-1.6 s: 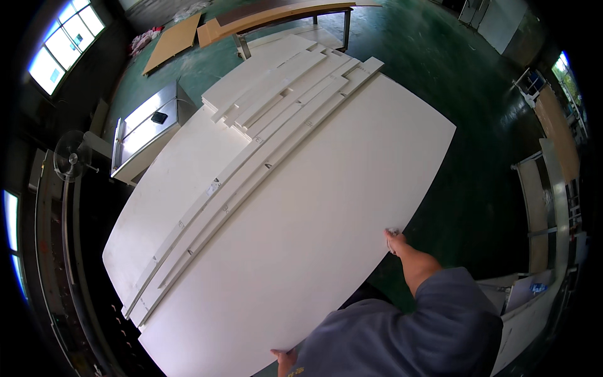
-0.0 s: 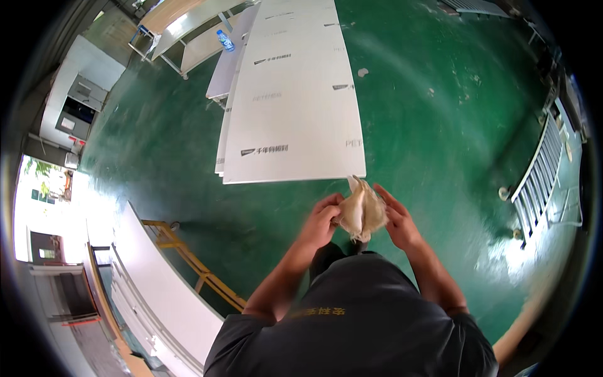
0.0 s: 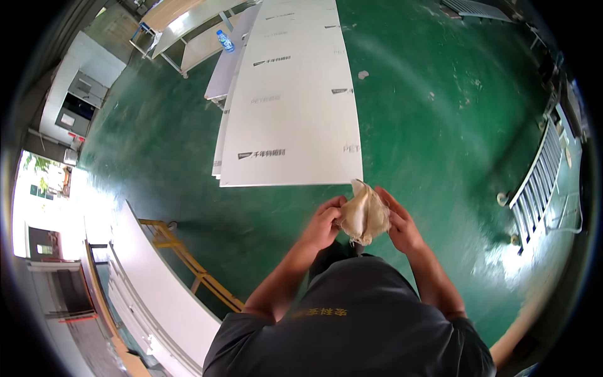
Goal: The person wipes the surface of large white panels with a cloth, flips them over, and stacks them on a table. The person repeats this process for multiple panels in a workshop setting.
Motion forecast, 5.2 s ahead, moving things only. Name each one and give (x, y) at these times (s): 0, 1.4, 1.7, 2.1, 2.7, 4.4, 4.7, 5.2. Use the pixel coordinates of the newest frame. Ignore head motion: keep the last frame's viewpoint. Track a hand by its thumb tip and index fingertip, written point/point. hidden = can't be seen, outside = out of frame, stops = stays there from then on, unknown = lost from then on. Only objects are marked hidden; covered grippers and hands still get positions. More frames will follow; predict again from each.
beige wiping cloth: (364, 215) (359, 14) (320, 18) (236, 24) (197, 36) (260, 46) (259, 29) (259, 35)
blue plastic bottle: (225, 41) (225, 41) (225, 41) (225, 41) (210, 38) (224, 42) stops
left hand: (340, 209)/(342, 210) (353, 20)/(349, 20) (294, 53)/(286, 58) (285, 78)/(271, 84) stops
right hand: (383, 207)/(370, 199) outside/(344, 12) (321, 15)/(309, 20) (237, 25)/(231, 27) (202, 40)/(200, 39) (264, 51)/(253, 45) (261, 38)/(253, 33) (263, 42)/(252, 39)

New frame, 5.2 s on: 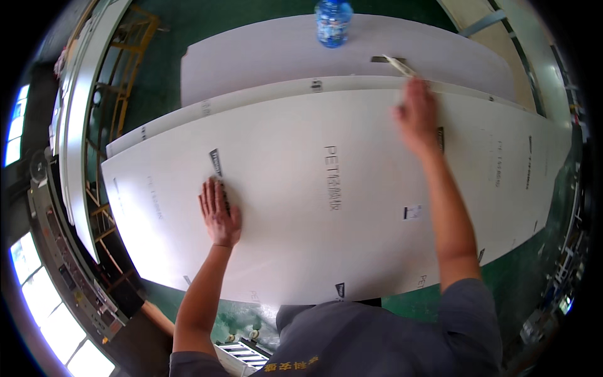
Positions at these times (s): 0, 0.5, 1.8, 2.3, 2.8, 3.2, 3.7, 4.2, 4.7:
beige wiping cloth: (415, 102) (249, 109) (111, 156) (109, 170) (116, 183) (127, 229) (146, 262) (162, 266) (381, 288)
left hand: (233, 205)/(217, 182) (225, 215)/(200, 194) (154, 267)/(157, 262) (151, 267)/(155, 261) (182, 277)/(188, 262) (185, 271)/(186, 260) (188, 284)/(194, 269) (149, 284)/(145, 276) (155, 254)/(147, 246)
right hand: (391, 110)/(406, 83) (234, 119)/(246, 86) (120, 175)/(110, 155) (121, 187)/(111, 169) (126, 195)/(115, 177) (140, 239)/(125, 226) (155, 270)/(140, 257) (170, 281)/(158, 266) (355, 281)/(376, 273)

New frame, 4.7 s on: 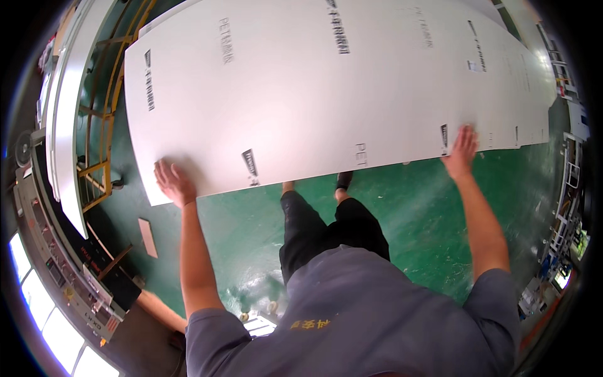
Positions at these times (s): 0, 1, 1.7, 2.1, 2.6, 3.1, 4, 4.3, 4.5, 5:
beige wiping cloth: (463, 141) (385, 96) (483, 130) (483, 138) (477, 156) (492, 161) (515, 139) (471, 141) (496, 138) (493, 138)
left hand: (174, 166)/(162, 160) (173, 171)/(153, 168) (385, 53)/(365, 25) (368, 47)/(351, 22) (362, 54)/(342, 28) (436, 65)/(426, 40) (441, 61)/(431, 36) (438, 58)/(428, 33) stops
right hand: (432, 151)/(456, 123) (374, 102)/(395, 92) (464, 118)/(481, 118) (470, 136)/(486, 130) (474, 154)/(478, 142) (492, 170)/(496, 159) (510, 137)/(519, 135) (467, 141)/(475, 130) (492, 137)/(498, 133) (489, 131)/(498, 143)

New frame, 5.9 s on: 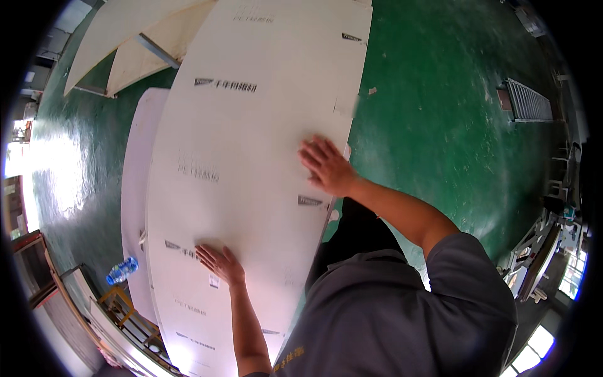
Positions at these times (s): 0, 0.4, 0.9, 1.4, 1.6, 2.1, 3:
beige wiping cloth: (316, 157) (361, 23) (347, 20) (356, 17) (323, 8) outside (224, 12)
left hand: (222, 246)/(199, 246) (220, 150)/(195, 148) (225, 138)/(198, 138) (226, 144)/(198, 146) (232, 140)/(203, 141) (241, 141)/(213, 144) (247, 146)/(217, 142)
right hand: (309, 179)/(301, 153) (345, 29)/(353, 14) (326, 29)/(338, 15) (342, 24)/(355, 10) (311, 14)/outside (228, 7)/outside (217, 23)/(218, 6)

